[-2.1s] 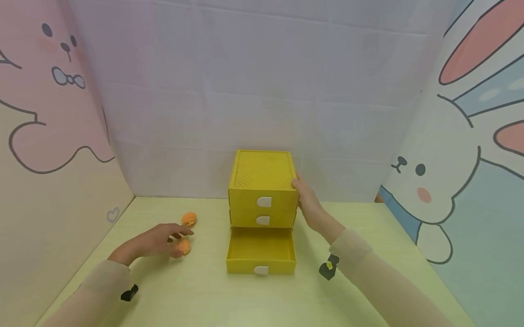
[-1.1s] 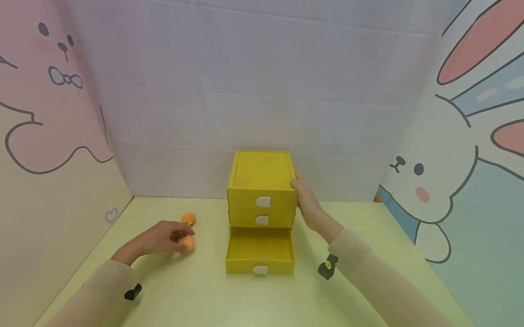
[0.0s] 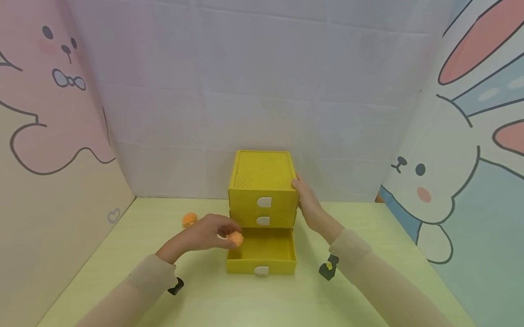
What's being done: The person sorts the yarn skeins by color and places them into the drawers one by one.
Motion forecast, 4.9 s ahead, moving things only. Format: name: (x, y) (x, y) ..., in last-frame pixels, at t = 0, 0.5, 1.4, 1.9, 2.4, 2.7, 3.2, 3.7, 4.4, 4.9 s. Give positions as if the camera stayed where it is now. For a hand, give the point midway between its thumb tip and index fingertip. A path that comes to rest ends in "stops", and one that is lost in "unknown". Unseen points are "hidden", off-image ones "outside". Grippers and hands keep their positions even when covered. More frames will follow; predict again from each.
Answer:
small orange yarn skein: (235, 239) (261, 241) (278, 249) (280, 252) stops
left hand: (237, 240) (264, 242) (279, 251) (282, 252) (276, 249) (268, 247) (251, 238) (227, 232) (199, 214) (194, 215)

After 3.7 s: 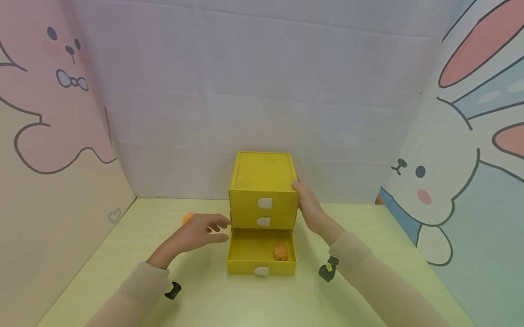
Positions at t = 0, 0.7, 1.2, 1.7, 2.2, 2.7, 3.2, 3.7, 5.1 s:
small orange yarn skein: (188, 219) (188, 219) (188, 219) (191, 220) (194, 223) (202, 224) (215, 232) (239, 239) (255, 251)
left hand: (228, 233) (200, 215) (195, 215) (194, 221) (198, 223) (207, 225) (219, 234) (243, 242) (256, 252)

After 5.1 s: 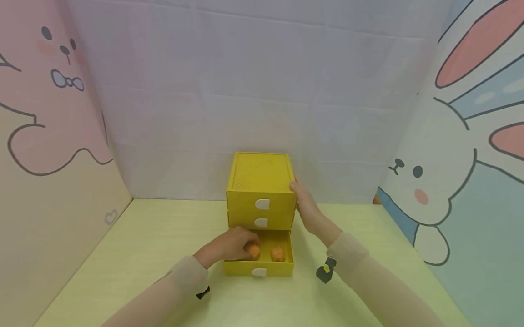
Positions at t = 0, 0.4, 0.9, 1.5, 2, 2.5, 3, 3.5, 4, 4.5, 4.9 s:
yellow drawer with white handle: (260, 261) (260, 261) (260, 261) (260, 261) (260, 261) (260, 261) (259, 260) (260, 259) (260, 250) (260, 242) (260, 240)
left hand: (254, 253) (251, 249) (240, 254) (243, 276) (250, 280) (256, 277) (259, 275) (262, 273) (261, 262) (261, 250) (261, 247)

